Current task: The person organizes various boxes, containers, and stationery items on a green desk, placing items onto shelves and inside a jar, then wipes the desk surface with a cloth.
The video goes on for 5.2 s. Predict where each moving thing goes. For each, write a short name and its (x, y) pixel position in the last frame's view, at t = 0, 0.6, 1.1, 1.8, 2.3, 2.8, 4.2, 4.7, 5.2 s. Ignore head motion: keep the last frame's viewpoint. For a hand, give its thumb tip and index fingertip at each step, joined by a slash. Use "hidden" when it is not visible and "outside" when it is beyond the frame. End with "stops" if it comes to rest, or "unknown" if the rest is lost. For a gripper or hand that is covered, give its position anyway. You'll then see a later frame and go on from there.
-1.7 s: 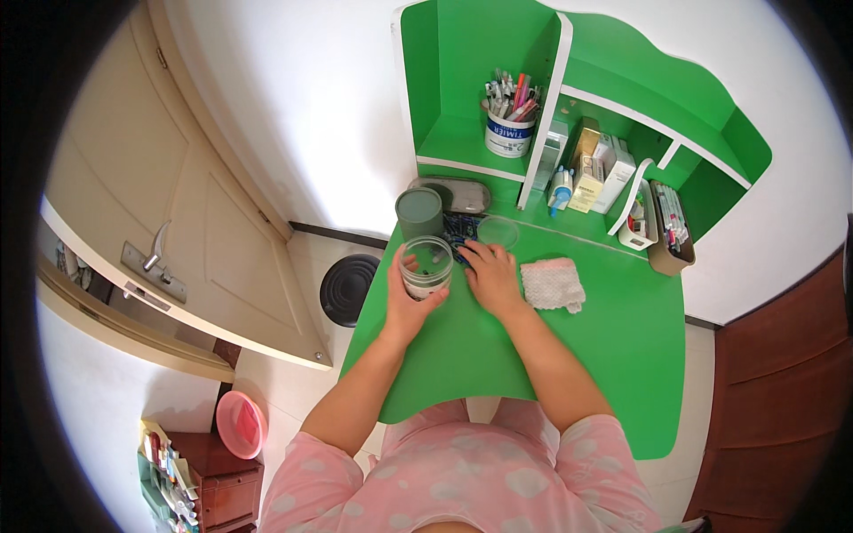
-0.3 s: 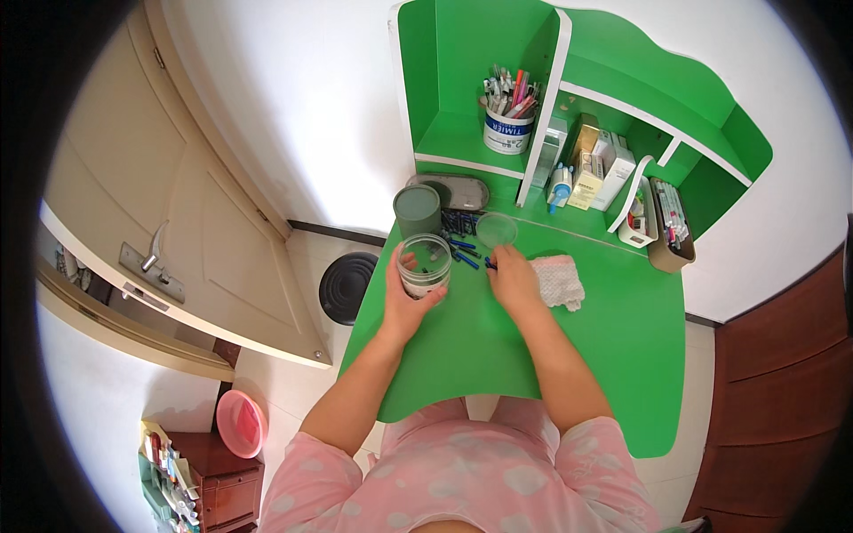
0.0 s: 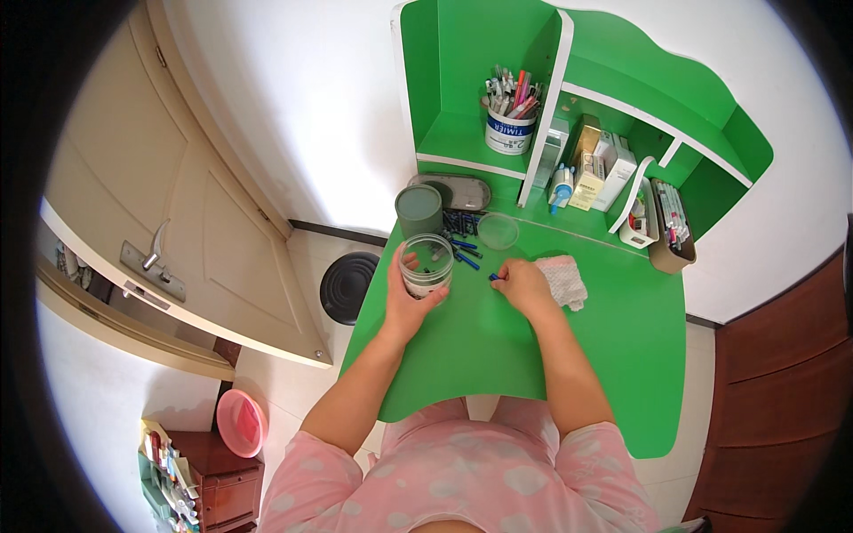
clear plastic jar: (426, 264) (433, 268) (439, 272) (420, 264) (408, 259) (412, 259) (415, 262) (437, 271) (442, 277)
bunch of blue ink cartridges: (496, 277) (469, 257) (495, 249) hidden hidden hidden hidden hidden hidden
bunch of blue ink cartridges: (465, 247) (465, 247) (465, 247) (465, 247) (465, 247) (466, 249) (480, 254) (491, 249) (464, 254)
right hand: (496, 286)/(505, 280) (471, 266)/(478, 258) (487, 255)/(495, 250) (468, 273)/(464, 260) (473, 262)/(477, 236) (455, 277)/(456, 258) (490, 269)/(497, 262) (487, 259)/(492, 252) (471, 271)/(474, 263)

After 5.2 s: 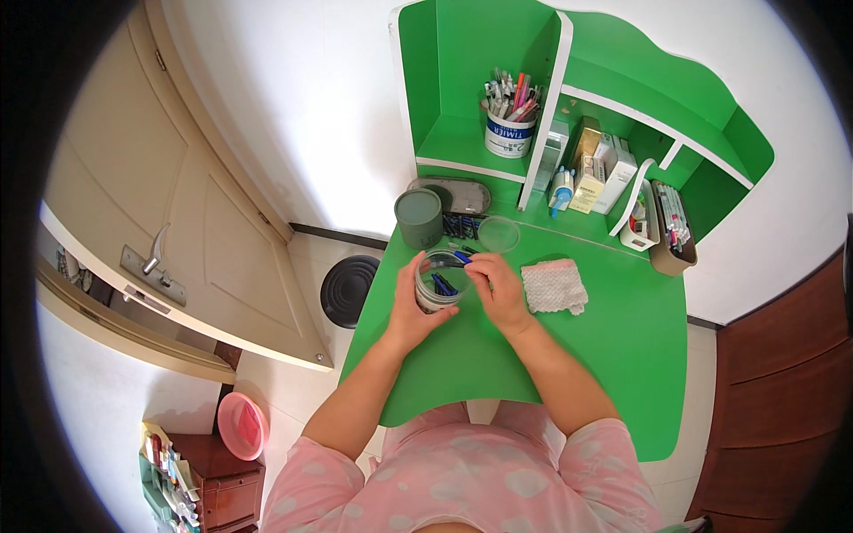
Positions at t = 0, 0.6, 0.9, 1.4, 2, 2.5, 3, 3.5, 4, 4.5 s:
clear plastic jar: (441, 281) (443, 281) (442, 280) (398, 260) (405, 262) (409, 263) (409, 264) (412, 263) (412, 265) (424, 269)
bunch of blue ink cartridges: (462, 259) (449, 284) (447, 284) hidden hidden hidden hidden hidden hidden hidden
bunch of black ink cartridges: (444, 258) (444, 258) (444, 258) (444, 258) (444, 271) (448, 277) (453, 278) (453, 270) (458, 270) (469, 267)
left hand: (456, 312)/(420, 255) (456, 313)/(423, 255) (455, 311)/(421, 254) (422, 280)/(376, 247) (430, 283)/(383, 247) (432, 285)/(386, 247) (432, 286)/(388, 248) (434, 287)/(390, 248) (434, 289)/(392, 249) (440, 296)/(400, 250)
right hand: (470, 275)/(473, 267) (464, 281)/(464, 270) (469, 277)/(469, 267) (448, 291)/(446, 258) (453, 287)/(453, 273) (457, 285)/(459, 279) (458, 285)/(461, 279) (460, 279)/(465, 275) (467, 278)/(469, 271) (469, 276)/(472, 268)

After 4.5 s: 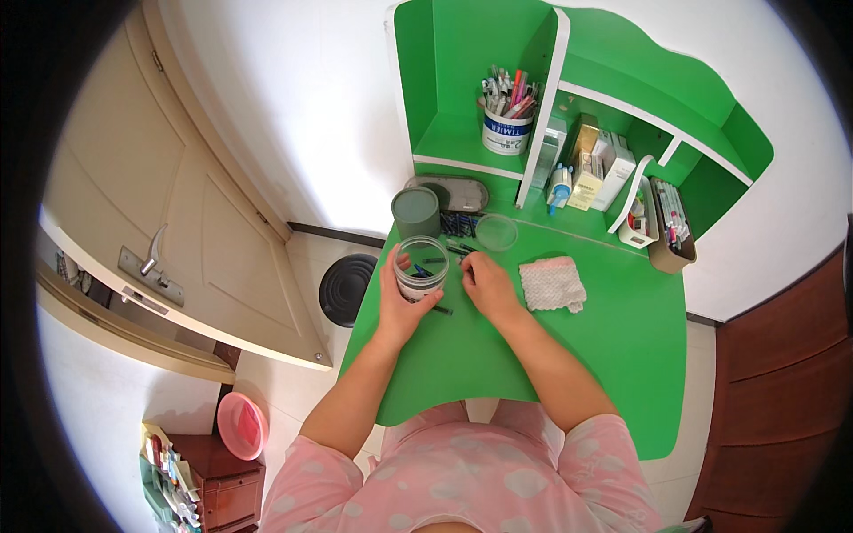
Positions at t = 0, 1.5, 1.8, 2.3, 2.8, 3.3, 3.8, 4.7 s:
clear plastic jar: (421, 268) (435, 270) (419, 261) (405, 262) (409, 263) stops
bunch of black ink cartridges: (465, 265) (435, 263) hidden hidden hidden hidden hidden hidden
left hand: (437, 295)/(396, 249) (456, 299)/(419, 246) (439, 284)/(392, 243) (427, 283)/(377, 248) (432, 287)/(383, 248) stops
right hand: (466, 275)/(469, 267) (448, 267)/(440, 264) (478, 252)/(474, 246) (465, 255)/(469, 246) (469, 264)/(472, 257) (471, 265)/(475, 256) (466, 264)/(471, 253) (459, 255)/(462, 250)

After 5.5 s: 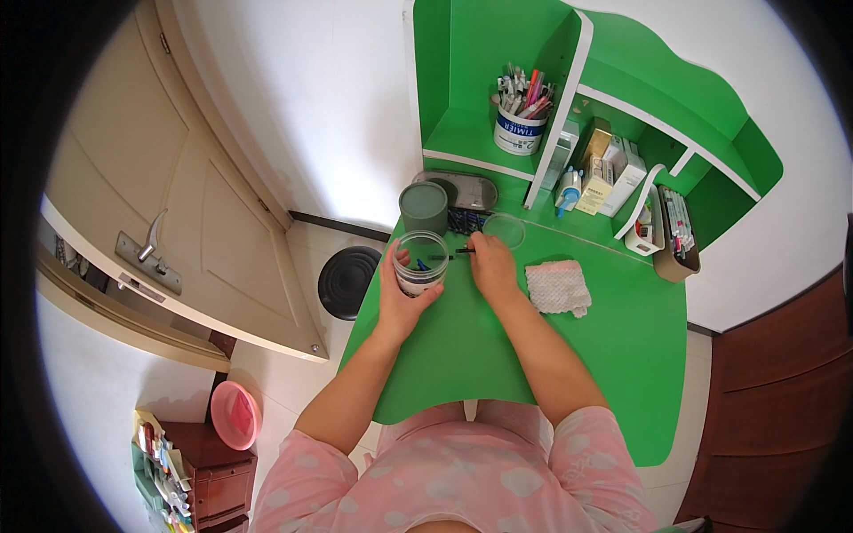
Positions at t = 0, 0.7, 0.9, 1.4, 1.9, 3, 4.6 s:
bunch of black ink cartridges: (464, 251) (455, 240) (448, 241) (431, 268) hidden hidden hidden
black ink cartridge: hidden (461, 280) (474, 307) (474, 307) (511, 380) hidden hidden
right hand: (474, 252)/(474, 248) (461, 250)/(463, 245) (458, 252)/(457, 247) (451, 255)/(439, 251) (513, 374)/(513, 349) (450, 265)/(450, 258) (485, 226)/(488, 221)

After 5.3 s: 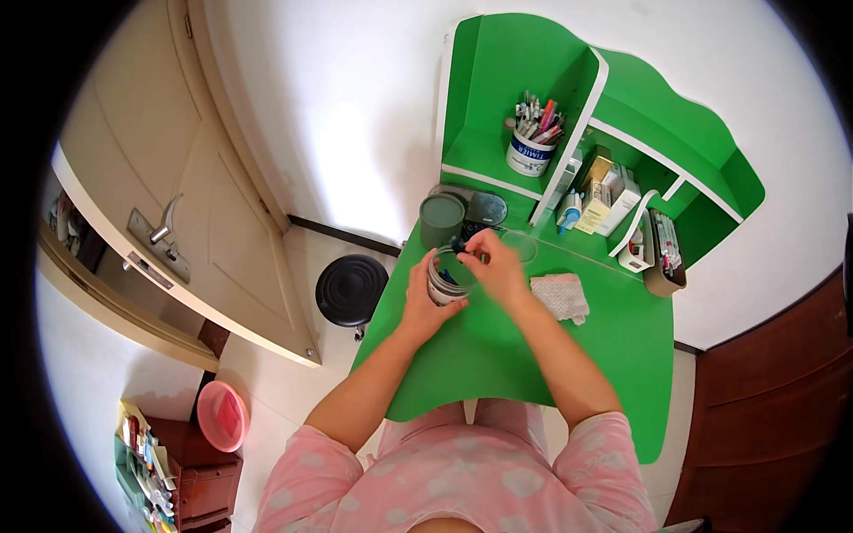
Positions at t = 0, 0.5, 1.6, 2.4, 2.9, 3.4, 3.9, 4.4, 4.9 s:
bunch of dark ink cartridges: (469, 251) (457, 269) hidden hidden hidden hidden hidden hidden hidden
bunch of black ink cartridges: hidden hidden (475, 237) (480, 262) (479, 267) (479, 265) (491, 249) (465, 279) hidden
right hand: (462, 257)/(472, 250) (462, 261)/(465, 252) (481, 252)/(482, 246) (488, 270)/(489, 262) (486, 275)/(491, 267) (488, 272)/(490, 263) (486, 256)/(494, 250) (467, 274)/(470, 262) (501, 247)/(501, 245)

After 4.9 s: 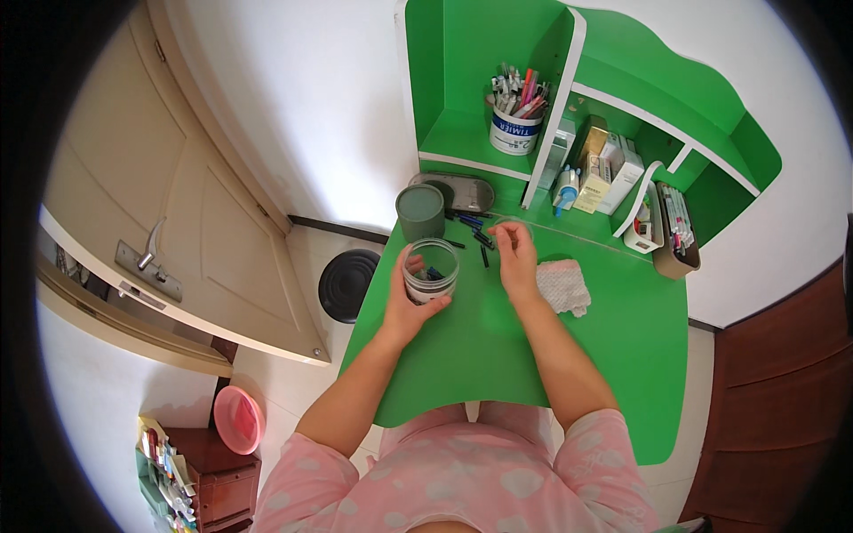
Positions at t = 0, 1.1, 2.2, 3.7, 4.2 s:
bunch of black ink cartridges: (482, 241) (474, 256) (474, 256) (472, 252) (476, 236)
right hand: (490, 235)/(491, 232) (472, 265)/(478, 255) (479, 283)/(491, 271) (482, 258)/(483, 253) (481, 252)/(482, 246)

